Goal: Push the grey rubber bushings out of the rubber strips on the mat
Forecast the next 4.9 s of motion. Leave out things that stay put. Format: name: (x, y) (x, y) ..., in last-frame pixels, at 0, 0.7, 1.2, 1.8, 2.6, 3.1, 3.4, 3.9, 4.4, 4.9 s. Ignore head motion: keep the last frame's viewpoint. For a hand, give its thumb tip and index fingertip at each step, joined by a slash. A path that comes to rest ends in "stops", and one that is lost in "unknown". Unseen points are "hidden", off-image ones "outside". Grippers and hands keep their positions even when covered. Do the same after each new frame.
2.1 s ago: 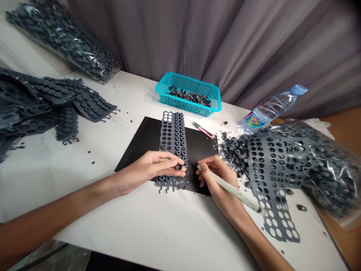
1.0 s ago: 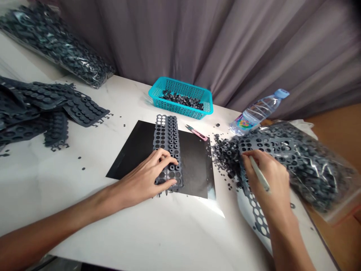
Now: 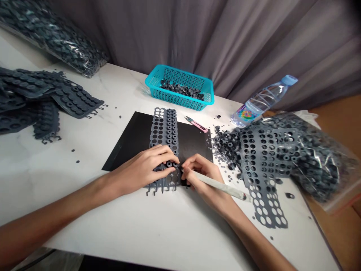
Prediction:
white pen-shaped tool: (214, 183) (213, 183) (213, 182) (213, 187) (220, 179) (220, 179) (224, 182) (214, 181) (211, 188) (212, 190)
grey rubber bushing: hidden hidden hidden (164, 130) (178, 159) (179, 138) (190, 80) hidden hidden hidden
left hand: (175, 168)/(181, 165) (174, 167)/(180, 165) (175, 168)/(181, 166) (165, 136)/(168, 136) (176, 155)/(181, 156) (179, 135)/(179, 135) (195, 84)/(197, 80) (174, 164)/(176, 162) (166, 171)/(172, 168) (168, 171)/(173, 172)
right hand: (185, 170)/(185, 170) (185, 169)/(186, 172) (185, 169)/(187, 172) (184, 171)/(189, 176) (192, 158)/(194, 163) (193, 160)/(194, 165) (199, 158)/(197, 162) (187, 165)/(185, 168) (181, 175)/(182, 180) (181, 173)/(183, 180)

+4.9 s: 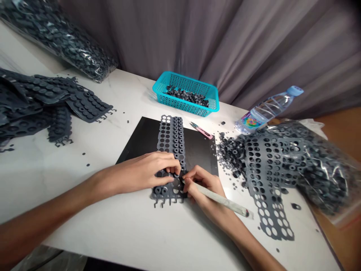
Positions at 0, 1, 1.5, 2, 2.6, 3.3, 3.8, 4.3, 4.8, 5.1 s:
white pen-shaped tool: (217, 198) (216, 204) (230, 190) (225, 192) (225, 198) stops
grey rubber bushing: hidden hidden (179, 157) (183, 165) (184, 167) (181, 163) (179, 161) (180, 164) (186, 164) (183, 162)
left hand: (174, 178)/(179, 179) (179, 174)/(180, 178) (182, 154)/(180, 158) (184, 158)/(188, 162) (185, 163)/(192, 166) (185, 158)/(188, 162) (182, 152)/(187, 164) (186, 157)/(187, 165) (186, 160)/(190, 162) (183, 156)/(188, 162)
right hand: (186, 180)/(188, 187) (186, 183)/(189, 190) (197, 167)/(197, 172) (197, 168)/(196, 174) (196, 169)/(195, 173) (196, 170)/(195, 175) (197, 169)/(196, 171) stops

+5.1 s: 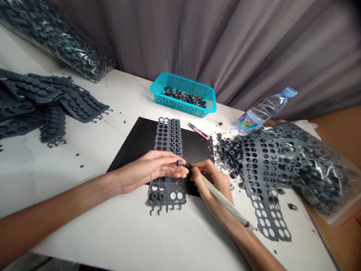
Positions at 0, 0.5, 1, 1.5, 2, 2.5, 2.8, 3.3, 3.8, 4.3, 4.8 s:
white pen-shaped tool: (222, 199) (223, 198) (224, 199) (223, 184) (224, 187) (223, 188) (221, 190) (219, 192) (219, 192) (219, 191) (217, 195)
left hand: (180, 157)/(185, 162) (176, 156)/(180, 160) (178, 153)/(181, 166) (200, 105)/(190, 113) (205, 129)/(199, 133) (179, 186)/(181, 169) (180, 186)/(181, 168) (178, 187)/(180, 169) (179, 185)/(181, 168) (181, 182)/(185, 174) (178, 175)/(182, 175)
right hand: (195, 169)/(193, 172) (195, 168)/(194, 171) (195, 168)/(194, 170) (202, 161)/(199, 165) (202, 163)/(199, 167) (194, 174)/(193, 178) (191, 176)/(191, 181) (190, 175)/(190, 180) (190, 175)/(189, 180) (190, 176)/(190, 179) (190, 178)/(190, 184)

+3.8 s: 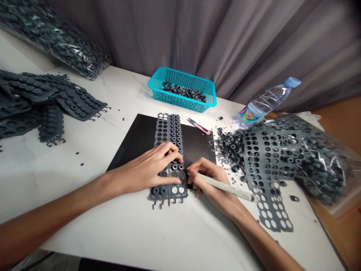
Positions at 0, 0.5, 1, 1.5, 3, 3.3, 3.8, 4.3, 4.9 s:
white pen-shaped tool: (221, 186) (220, 185) (218, 189) (222, 183) (221, 175) (217, 190) (222, 188) (218, 182) (219, 185)
left hand: (180, 180)/(181, 163) (181, 177)/(186, 169) (179, 171)/(183, 170) (180, 171)/(186, 166) (179, 170)/(185, 162) (180, 171)/(185, 163) (183, 179)/(184, 164) stops

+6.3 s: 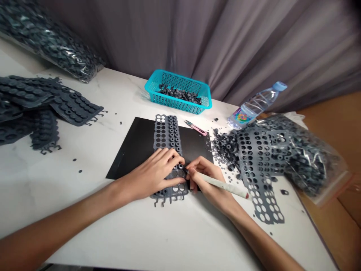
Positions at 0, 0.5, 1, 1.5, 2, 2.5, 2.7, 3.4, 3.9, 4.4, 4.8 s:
white pen-shaped tool: (218, 184) (217, 185) (218, 185) (218, 184) (228, 176) (224, 181) (224, 182) (226, 177) (224, 178) (223, 177) (219, 178)
grey perforated rubber strip: (168, 157) (169, 155) (169, 157) (171, 164) stops
grey rubber bushing: hidden hidden hidden (169, 130) (185, 172) (182, 167) (182, 167) (183, 166) (183, 167) (181, 168) (177, 163)
left hand: (184, 180)/(182, 167) (185, 179)/(184, 167) (185, 178)/(183, 166) (172, 137)/(173, 139) (185, 168)/(191, 168) (182, 166)/(190, 162) (181, 165)/(190, 162) (181, 163)/(190, 161) (184, 163)/(189, 160) (183, 162)/(187, 161) (178, 156)/(184, 159)
right hand: (190, 169)/(190, 173) (191, 172)/(190, 172) (190, 172)/(191, 173) (190, 174)/(191, 174) (203, 157)/(203, 160) (200, 160)/(200, 163) (200, 160)/(200, 163) (205, 158)/(204, 160) (204, 157)/(202, 159) (203, 155)/(202, 157) (199, 157)/(198, 160)

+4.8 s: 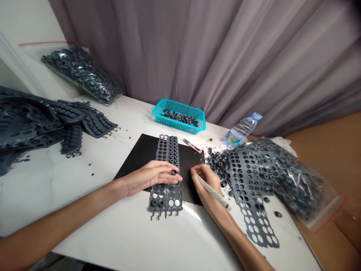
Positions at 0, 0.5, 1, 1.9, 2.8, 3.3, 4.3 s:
white pen-shaped tool: (210, 190) (211, 190) (214, 194) (205, 196) (209, 194) (211, 193) (206, 197)
grey rubber bushing: (174, 172) (187, 124) hidden hidden hidden hidden hidden
left hand: (175, 166)/(180, 170) (190, 122)/(188, 125) (179, 125)/(181, 126) (172, 187)/(173, 182) (163, 174)/(166, 168) (162, 172)/(164, 168) (170, 183)/(176, 184)
right hand: (194, 170)/(193, 173) (195, 170)/(193, 175) (196, 168)/(196, 176) (181, 183)/(181, 187) (185, 178)/(186, 183) (187, 175)/(188, 179) (181, 186)/(181, 187)

